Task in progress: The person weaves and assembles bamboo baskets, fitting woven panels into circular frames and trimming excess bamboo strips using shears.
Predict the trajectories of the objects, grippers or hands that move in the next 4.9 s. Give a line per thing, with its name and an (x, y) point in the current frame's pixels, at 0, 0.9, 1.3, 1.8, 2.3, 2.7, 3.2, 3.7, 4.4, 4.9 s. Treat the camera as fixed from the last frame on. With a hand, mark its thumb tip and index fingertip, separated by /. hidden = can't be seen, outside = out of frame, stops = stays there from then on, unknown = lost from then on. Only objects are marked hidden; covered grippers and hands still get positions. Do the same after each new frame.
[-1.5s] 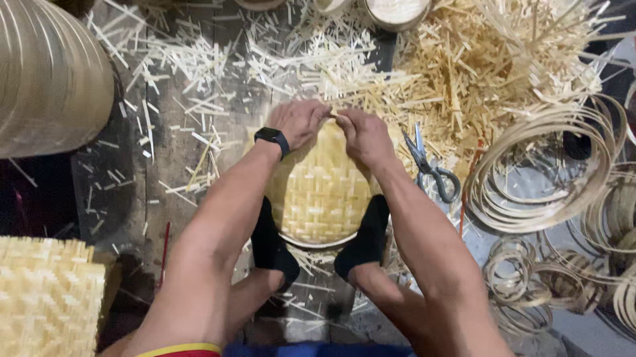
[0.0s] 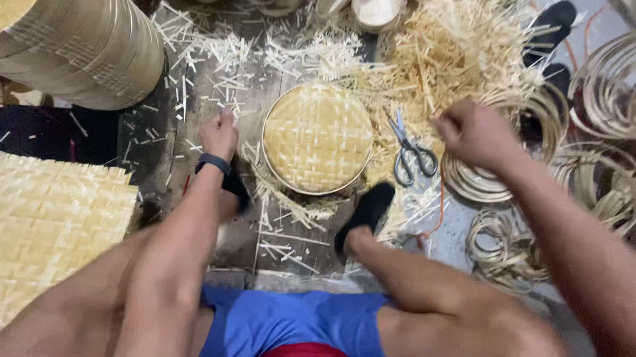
round wooden mold: hidden (323, 135) (318, 153) (324, 159) (324, 147) (324, 146) (322, 145) (324, 150) (316, 154) (315, 157)
metal shears: (408, 149) (408, 149) (408, 149) (408, 149) (398, 159) (400, 182) (388, 164) (386, 152) (381, 150) (384, 155)
woven bamboo panel: (317, 138) (324, 130) (319, 149) (325, 156) (325, 145) (326, 146) (325, 145) (327, 151) (317, 152) (316, 156)
bamboo hoop: (317, 140) (323, 136) (318, 152) (324, 158) (325, 147) (324, 146) (322, 145) (325, 150) (317, 153) (316, 156)
left hand: (227, 111)/(228, 125) (240, 88)/(271, 96) (312, 156)/(275, 137) (304, 167)/(288, 135) (359, 163)/(337, 124) (340, 177)/(349, 137) (338, 177)/(352, 142) (329, 186)/(353, 156) (346, 178)/(329, 145) (329, 194)/(330, 154)
right hand: (437, 123)/(446, 128) (407, 128)/(378, 126) (335, 146)/(342, 119) (336, 162)/(345, 138) (404, 184)/(414, 169) (397, 196)/(409, 196) (390, 171)/(400, 168) (385, 159)/(400, 154) (383, 160)/(398, 142) (384, 167)/(401, 166)

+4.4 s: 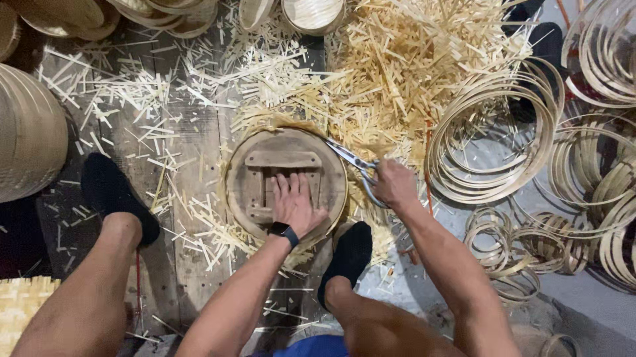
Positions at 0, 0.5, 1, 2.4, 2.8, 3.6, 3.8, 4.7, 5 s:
round wooden mold: (286, 186) (286, 190) (283, 195) (266, 193) (265, 194) (269, 192) (271, 189) (266, 194) (270, 196)
metal shears: (360, 166) (366, 169) (359, 170) (342, 171) (343, 172) (326, 156) (351, 170) (360, 172) (326, 157)
woven bamboo panel: (286, 185) (286, 190) (283, 195) (264, 193) (265, 192) (269, 189) (272, 188) hidden hidden
bamboo hoop: (286, 186) (286, 190) (283, 195) (266, 193) (265, 194) (269, 192) (271, 189) (266, 194) (270, 196)
left hand: (324, 207)/(299, 172) (309, 229)/(302, 183) (290, 242)/(302, 195) (289, 230)/(297, 181) (301, 210)/(267, 179) (309, 220)/(287, 182) (297, 235)/(292, 189) (266, 227)/(286, 209) (267, 230)/(286, 214)
right hand: (363, 178)/(378, 151) (366, 184)/(387, 177) (360, 181)/(375, 169) (348, 182)/(362, 173) (349, 186)/(367, 176) (338, 166)/(351, 156) (357, 178)/(371, 174) (357, 181)/(372, 176) (332, 168)/(350, 153)

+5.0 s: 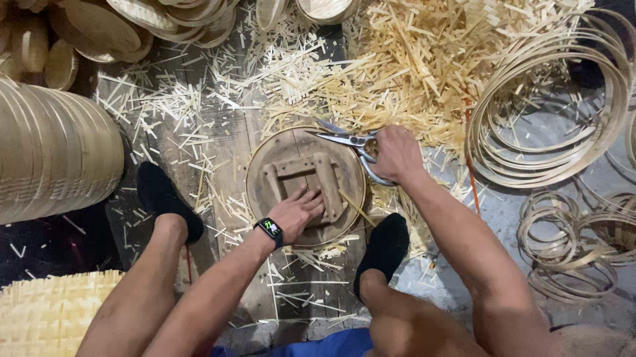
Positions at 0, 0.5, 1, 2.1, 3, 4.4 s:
round wooden mold: (305, 186) (303, 193) (303, 193) (312, 189) (306, 173) hidden
metal shears: (356, 143) (414, 142) (409, 149) stops
bamboo hoop: (305, 186) (304, 193) (301, 193) (310, 190) (302, 176) (283, 174)
left hand: (305, 219)/(323, 203) (314, 211)/(310, 210) (334, 141)/(325, 139) (263, 204)/(261, 210) (272, 207)/(278, 216) (229, 125)/(224, 127)
right hand: (366, 153)/(384, 137) (411, 165)/(442, 153) (351, 185)/(356, 187) (363, 208)/(368, 208) (367, 184)/(378, 168) (374, 228)/(378, 233)

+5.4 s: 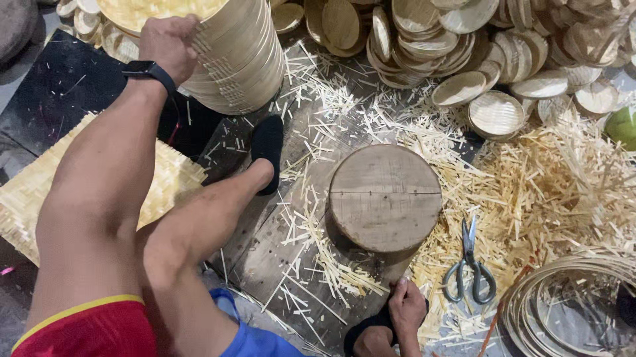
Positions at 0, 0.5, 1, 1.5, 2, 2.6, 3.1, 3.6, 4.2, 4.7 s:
woven bamboo panel: (164, 5) (158, 22) (158, 22) (158, 22) hidden hidden hidden hidden hidden hidden
bamboo hoop: (164, 5) (158, 22) (158, 22) (158, 22) hidden hidden hidden hidden hidden hidden
woven bamboo panel: (99, 188) (99, 188) (87, 180) (368, 186) (385, 215) (413, 217) (386, 216) (359, 200) (353, 189) (394, 213)
bamboo hoop: hidden hidden hidden hidden hidden hidden hidden (594, 334) (573, 331) (574, 289)
left hand: (182, 41)/(194, 26) (186, 85)/(156, 32) (129, 177)/(135, 169) (356, 250)/(354, 240) (339, 193)/(323, 178) (371, 239)/(374, 235) (340, 197)/(334, 190) (330, 183)/(317, 179) (324, 177)/(310, 152) (415, 161)/(411, 183)
right hand: (402, 280)/(396, 287) (405, 277)/(398, 282) (400, 275)/(393, 281) (428, 277)/(412, 265) (423, 254)/(430, 250) (370, 246)/(392, 225) (370, 243)/(389, 218) (505, 320)/(531, 326) outside outside

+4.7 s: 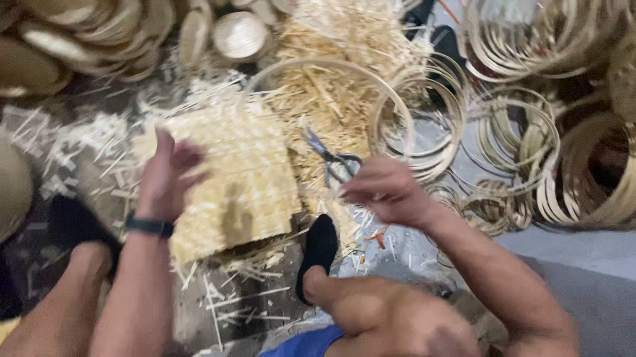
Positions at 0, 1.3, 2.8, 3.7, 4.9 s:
woven bamboo panel: (221, 178) (221, 178) (221, 178) (218, 171) (235, 186)
bamboo hoop: (326, 124) (214, 168) (227, 176) (221, 178) (235, 186)
left hand: (161, 131)/(193, 146) (112, 177)/(130, 194) (168, 192)/(163, 186) (198, 131)/(183, 115) (195, 123)/(194, 132)
right hand: (354, 200)/(348, 192) (304, 104)/(298, 131) (285, 160)/(290, 152) (212, 248)/(202, 215) (258, 129)/(268, 148)

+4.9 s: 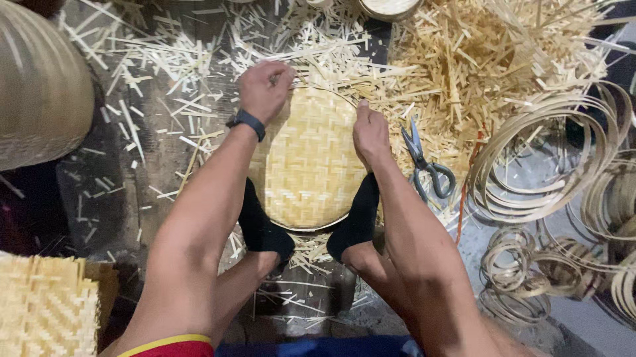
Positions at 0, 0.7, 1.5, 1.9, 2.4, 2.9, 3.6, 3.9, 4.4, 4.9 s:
round wooden mold: hidden hidden (334, 167) (323, 194) (323, 202) (315, 200) (307, 199) (311, 193) (314, 195) (314, 198)
metal shears: (425, 165) (425, 165) (425, 165) (425, 165) (425, 165) (412, 176) (399, 202) (397, 206) (385, 174) (380, 172)
woven bamboo panel: (310, 159) (310, 123) (331, 159) (321, 187) (321, 197) (314, 197) (308, 195) (313, 190) (314, 193) (313, 199)
bamboo hoop: (310, 159) (310, 125) (330, 165) (321, 190) (320, 199) (312, 198) (306, 196) (310, 190) (311, 193) (312, 195)
left hand: (296, 71)/(285, 78) (196, 111)/(196, 116) (208, 134)/(256, 136) (305, 187)/(257, 169) (303, 203)/(277, 169) (355, 206)/(336, 167) (352, 204)/(333, 165) (347, 217)/(344, 169) (345, 222)/(348, 174) (329, 234)/(355, 194)
right hand: (361, 100)/(359, 122) (523, 161)/(532, 168) (440, 155)/(406, 158) (357, 193)/(377, 160) (338, 196)/(346, 161) (412, 207)/(424, 193) (383, 215)/(385, 222) (395, 216)/(414, 200) (387, 186)/(404, 172) (383, 180)/(400, 167)

